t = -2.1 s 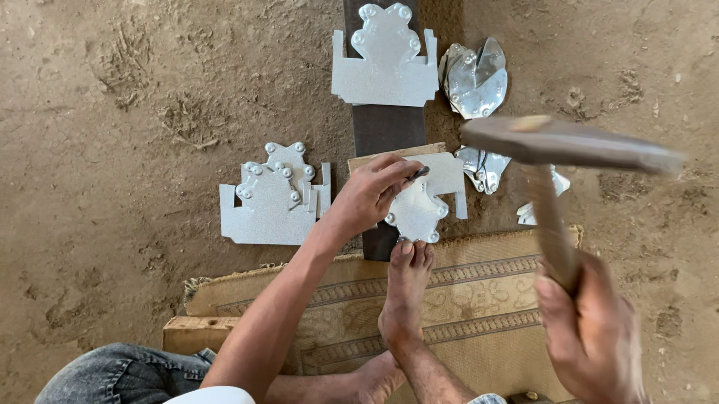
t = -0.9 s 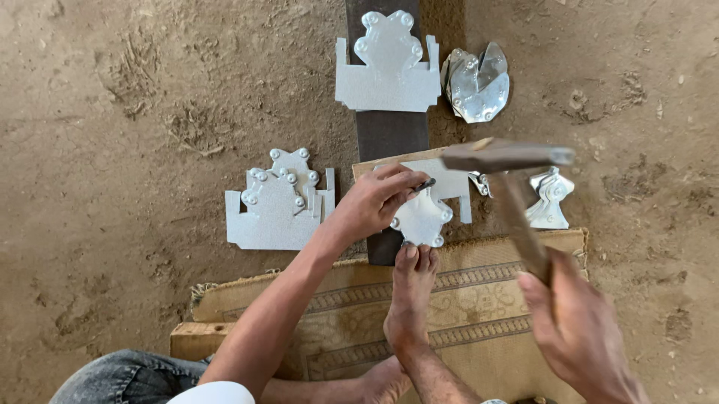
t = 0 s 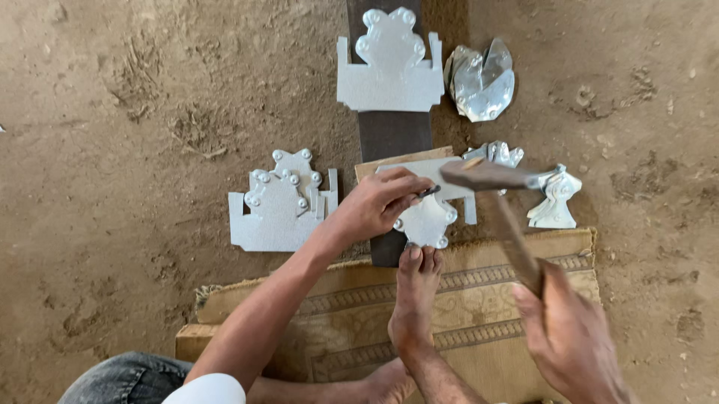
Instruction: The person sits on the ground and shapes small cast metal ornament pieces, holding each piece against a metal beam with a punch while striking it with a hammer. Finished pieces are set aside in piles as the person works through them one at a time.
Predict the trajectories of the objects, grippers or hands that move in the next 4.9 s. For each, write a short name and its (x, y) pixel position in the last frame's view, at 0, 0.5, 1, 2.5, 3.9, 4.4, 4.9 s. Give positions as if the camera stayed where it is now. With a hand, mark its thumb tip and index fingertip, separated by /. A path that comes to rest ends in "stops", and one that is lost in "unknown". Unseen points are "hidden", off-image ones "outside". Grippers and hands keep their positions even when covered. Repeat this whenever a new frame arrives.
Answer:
wooden-handled hammer: (501, 215) (587, 250) (545, 237) (492, 254) (528, 219) (490, 305) (487, 311)
thin steel punch: (428, 192) (428, 195) (429, 200) (426, 209) (426, 181) (349, 247) (330, 203)
embossed metal plate with two prongs: (425, 201) (425, 201) (425, 201) (425, 201) (425, 201) (425, 201) (406, 174)
left hand: (417, 199)/(432, 183) (415, 202)/(430, 187) (417, 206)/(432, 191) (412, 215)/(429, 204) (417, 190)/(424, 173) (369, 241)/(361, 243) (363, 204)/(351, 198)
right hand: (517, 293)/(535, 286) (538, 303)/(552, 295) (532, 312)/(546, 298) (511, 329)/(520, 318) (525, 303)/(531, 306) (502, 241)/(488, 241) (445, 178)/(449, 168)

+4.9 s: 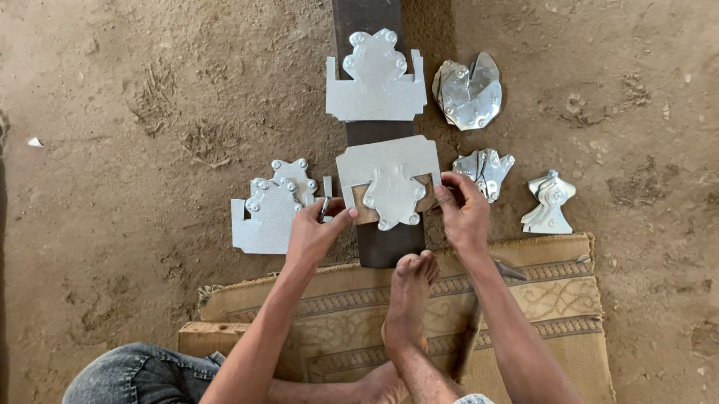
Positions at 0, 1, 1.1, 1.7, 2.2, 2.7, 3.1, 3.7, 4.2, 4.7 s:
wooden-handled hammer: (476, 314) (493, 303) (500, 298) (646, 320) (495, 275) (637, 364) (499, 277) (644, 403) (534, 279) (511, 286)
thin steel punch: (325, 209) (426, 223) (426, 225) (430, 227) (425, 228) (428, 232) (427, 232) (426, 227) (426, 229) (373, 181)
embossed metal plate with two prongs: (391, 180) (384, 195) stops
left hand: (355, 209)/(346, 205) (413, 230)/(430, 216) (414, 229)/(434, 217) (414, 232)/(435, 221) (410, 233)/(434, 220) (408, 235)/(432, 224) (412, 235)/(432, 227) (409, 230)/(431, 219) (408, 231)/(431, 221) (377, 198)/(382, 171)
right hand: (433, 184)/(438, 174) (489, 333)/(481, 344) (506, 346)/(497, 353) (569, 348)/(543, 339) (520, 356)/(532, 349) (558, 367)/(548, 366) (525, 353)/(527, 358) (545, 364)/(539, 365) (517, 339)/(529, 335) (509, 348)/(517, 346)

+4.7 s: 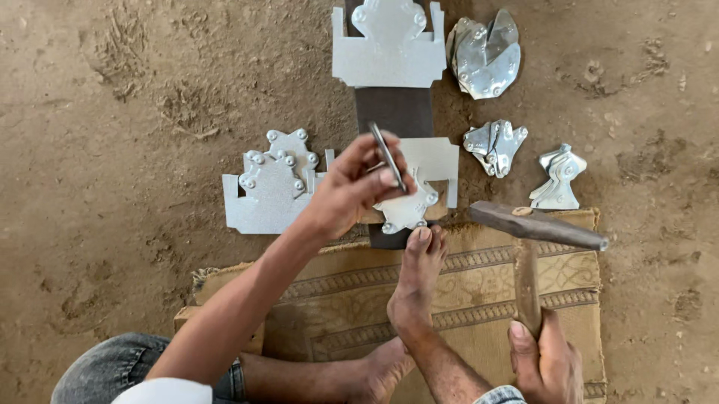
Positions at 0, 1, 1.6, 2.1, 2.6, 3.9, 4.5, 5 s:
wooden-handled hammer: (526, 267) (496, 273) (534, 290) (619, 294) (489, 263) (505, 290) (569, 359) (569, 359)
thin steel punch: (388, 157) (410, 208) (409, 209) (406, 197) (412, 207) (383, 104) (264, 182) (267, 188)
embossed metal plate with two prongs: (411, 182) (411, 182) (411, 182) (411, 182) (411, 182) (387, 44) stops
left hand: (392, 176)/(398, 146) (396, 214)/(416, 199) (400, 216)/(418, 202) (398, 206)/(411, 192) (402, 213)/(419, 200) (384, 92)/(385, 88) (276, 212)/(280, 152) (278, 197)/(260, 165)
right hand: (518, 326)/(523, 322) (518, 322)/(510, 312) (511, 315)/(513, 306) (527, 347)/(521, 336) (503, 307)/(503, 300) (478, 293)/(490, 285) (418, 236)/(410, 235) (410, 236)/(407, 239)

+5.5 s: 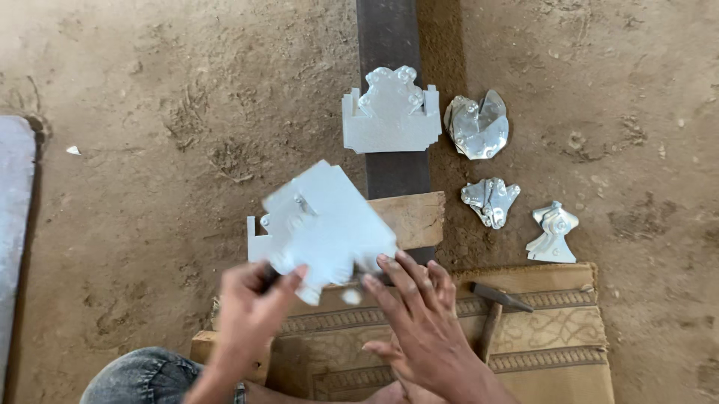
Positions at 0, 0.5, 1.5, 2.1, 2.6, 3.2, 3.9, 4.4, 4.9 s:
wooden-handled hammer: (491, 325) (491, 325) (491, 325) (491, 325) (486, 329) (427, 252) (502, 248) (507, 195) (464, 199)
thin steel punch: (267, 275) (355, 251) (346, 244) (344, 216) (354, 173) (370, 182) (407, 199) stops
embossed metal plate with two prongs: (326, 230) (426, 278) (410, 244) (408, 226) stops
left hand: (299, 272)/(299, 284) (399, 282)/(373, 250) (365, 247)/(363, 251) (371, 219)/(360, 223) (355, 179)/(347, 153) (377, 191)/(372, 166) (398, 210)/(408, 191) stops
right hand: (367, 339)/(374, 277) (440, 299)/(438, 281) (443, 240)/(451, 227) (452, 229)/(457, 212) (472, 363)/(492, 355) (460, 305)/(469, 300) (538, 337)/(548, 329) (509, 275)/(523, 278) (509, 281)/(526, 285)

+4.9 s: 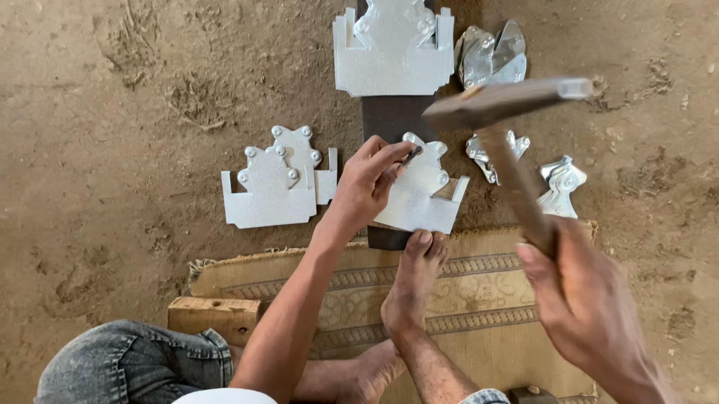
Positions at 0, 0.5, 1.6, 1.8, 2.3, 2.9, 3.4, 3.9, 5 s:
wooden-handled hammer: (506, 163) (483, 181) (600, 190) (512, 183) (542, 199) (583, 211) (548, 207) (512, 225) (574, 230)
thin steel punch: (411, 155) (412, 155) (417, 164) (418, 165) (421, 171) (425, 175) (427, 179) (426, 182) (426, 188)
left hand: (398, 168)/(411, 146) (399, 167)/(412, 146) (403, 176)/(419, 155) (405, 175)/(421, 156) (407, 178)/(425, 160) (412, 185)/(430, 165) (414, 188)/(433, 168) (415, 191)/(433, 172) (413, 196)/(432, 178)
right hand: (521, 249)/(537, 251) (507, 250)/(528, 257) (529, 264)/(540, 262) (519, 266)/(538, 260) (520, 273)/(533, 270) (532, 277)/(540, 282) (533, 286)/(541, 291) (516, 290)/(524, 290) (540, 302)/(547, 298)

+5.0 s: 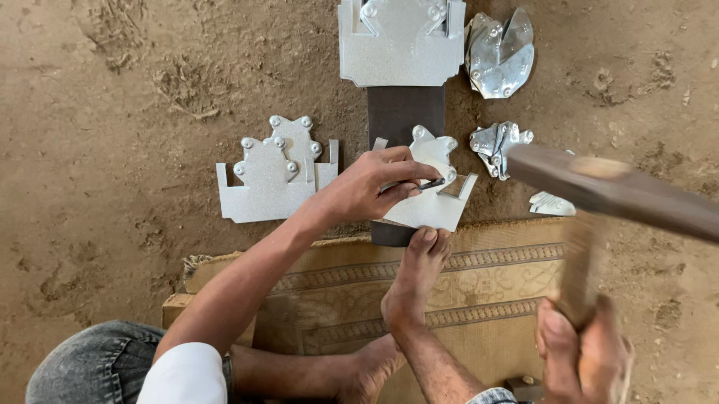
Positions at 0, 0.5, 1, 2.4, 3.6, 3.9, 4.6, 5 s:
wooden-handled hammer: (584, 230) (548, 226) (615, 240) (496, 303) stops
thin steel punch: (431, 184) (431, 173) (432, 179) (395, 208) (348, 133) (316, 165) hidden hidden
embossed metal plate with two prongs: (426, 185) (426, 185) (426, 185) (474, 208) (468, 186) stops
left hand: (417, 192)/(438, 174) (424, 178)/(436, 161) (422, 187)/(438, 168) (412, 218)/(399, 211) (342, 122)/(349, 106) (335, 154)/(335, 146) (488, 154)/(481, 160) (472, 145)/(467, 140)
right hand: (547, 302)/(551, 297) (547, 320)/(545, 318) (551, 314)/(551, 330) (499, 237)/(521, 208) (489, 228)/(501, 215) (480, 236)/(480, 225) (480, 222)/(488, 209) (484, 223)/(494, 207)

